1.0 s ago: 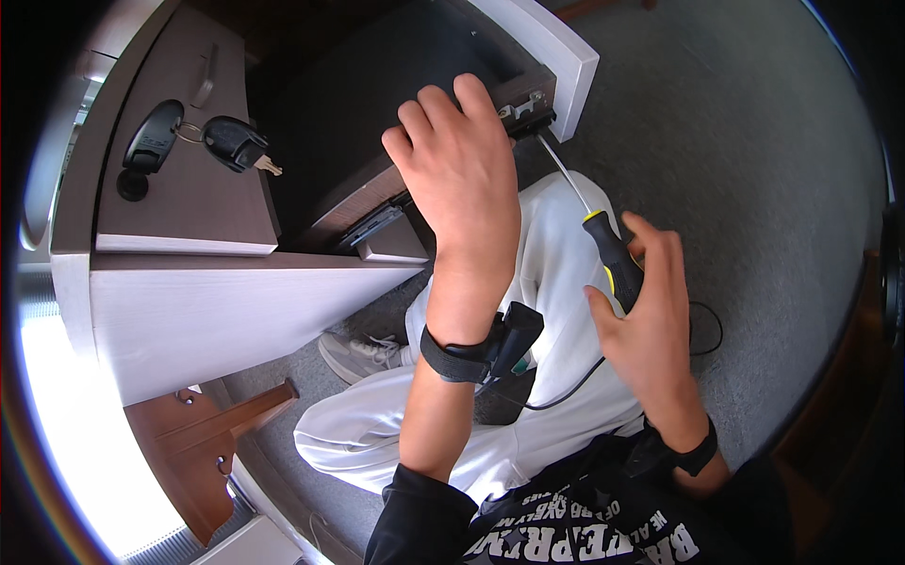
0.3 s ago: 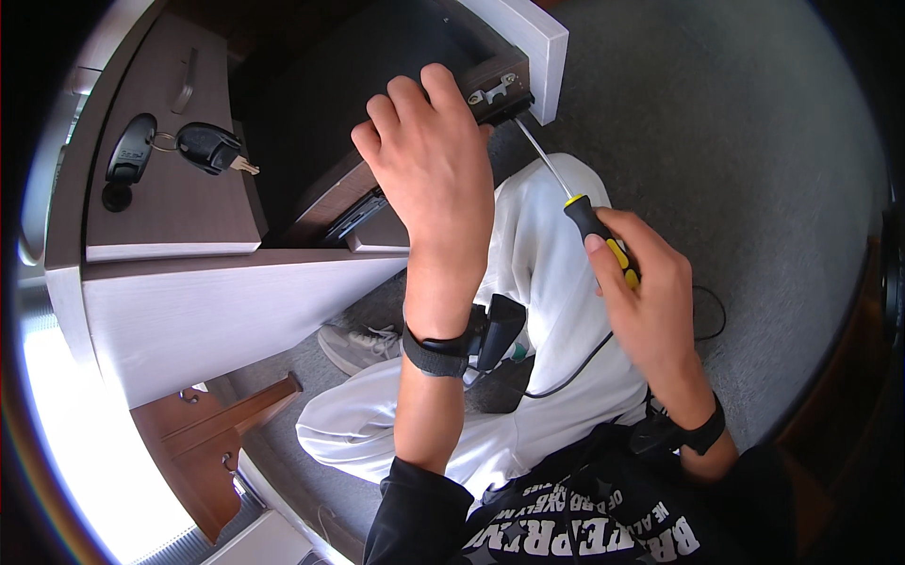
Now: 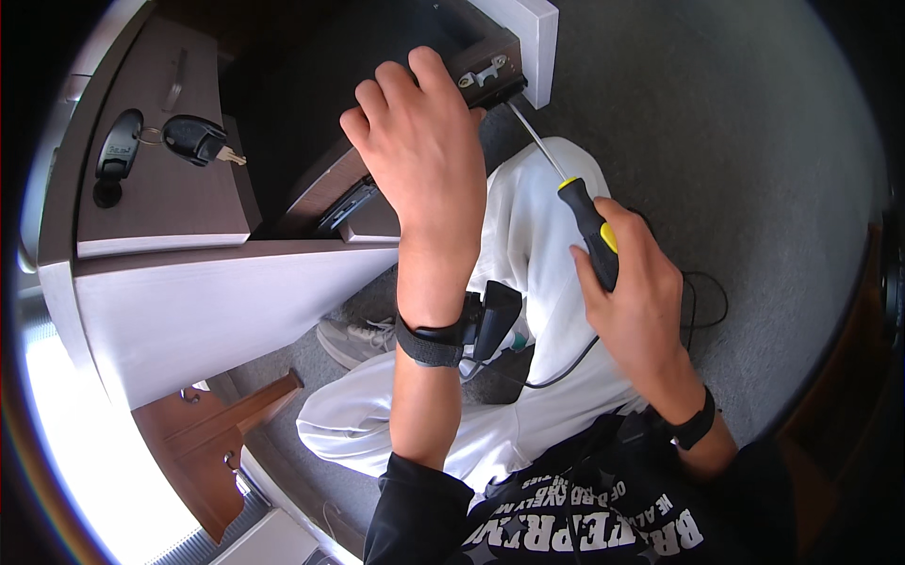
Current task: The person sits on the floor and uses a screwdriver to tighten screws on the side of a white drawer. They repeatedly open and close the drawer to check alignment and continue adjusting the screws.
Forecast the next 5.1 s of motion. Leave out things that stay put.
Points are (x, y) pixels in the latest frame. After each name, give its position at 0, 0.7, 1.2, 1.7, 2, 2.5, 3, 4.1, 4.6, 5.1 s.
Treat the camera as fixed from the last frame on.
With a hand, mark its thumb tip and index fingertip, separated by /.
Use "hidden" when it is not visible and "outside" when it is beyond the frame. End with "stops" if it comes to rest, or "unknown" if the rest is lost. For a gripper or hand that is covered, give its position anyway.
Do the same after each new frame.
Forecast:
black and yellow screwdriver: (573, 192) (582, 177) (576, 179) (563, 182) (566, 182) (573, 185) (567, 191) (563, 184) (550, 200) (555, 197)
left hand: (464, 110)/(425, 80) (455, 111)/(409, 81) (448, 114)/(407, 83) (448, 116)/(407, 84) (443, 115)/(407, 83) (451, 116)/(405, 79) (448, 122)/(416, 90) (437, 118)/(413, 88) (447, 123)/(408, 83) (443, 123)/(411, 85)
right hand: (578, 249)/(597, 204) (594, 207)/(606, 179) (602, 193)/(576, 196) (573, 227)/(579, 185) (573, 215)/(574, 192) (584, 206)/(565, 206) (580, 229)/(582, 168) (565, 215)/(571, 172) (565, 261)/(567, 195) (567, 245)/(575, 193)

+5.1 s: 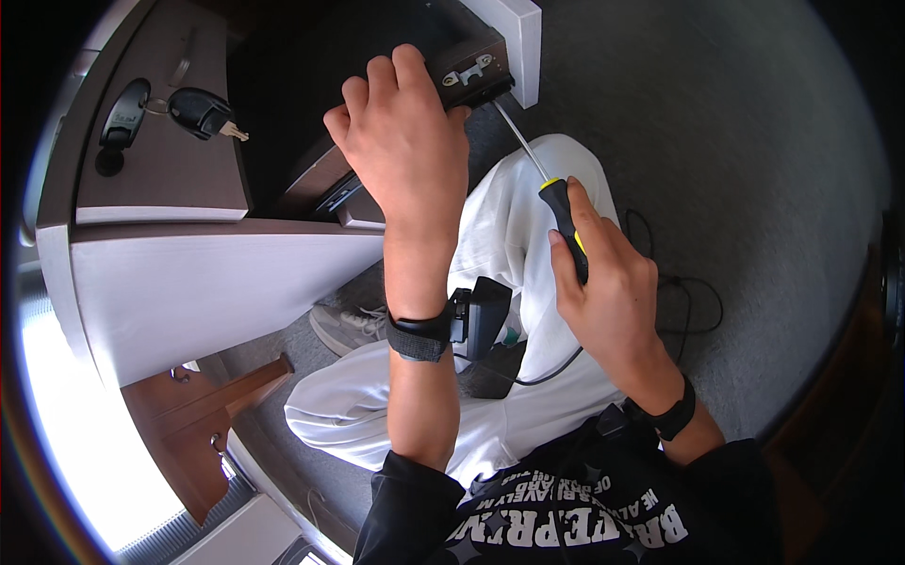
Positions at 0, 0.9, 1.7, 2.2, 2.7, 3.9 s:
black and yellow screwdriver: (554, 192) (548, 181) (542, 178) (586, 221) (676, 126) outside
left hand: (446, 112)/(415, 72) (431, 98)/(387, 57) (418, 93)/(374, 51) (433, 121)/(401, 84) (402, 172)/(361, 124) (566, 322)/(547, 299)
right hand: (564, 241)/(576, 189) (555, 228)/(565, 188) (551, 226)/(553, 199) (594, 264)/(597, 224) (670, 167)/(674, 139) outside

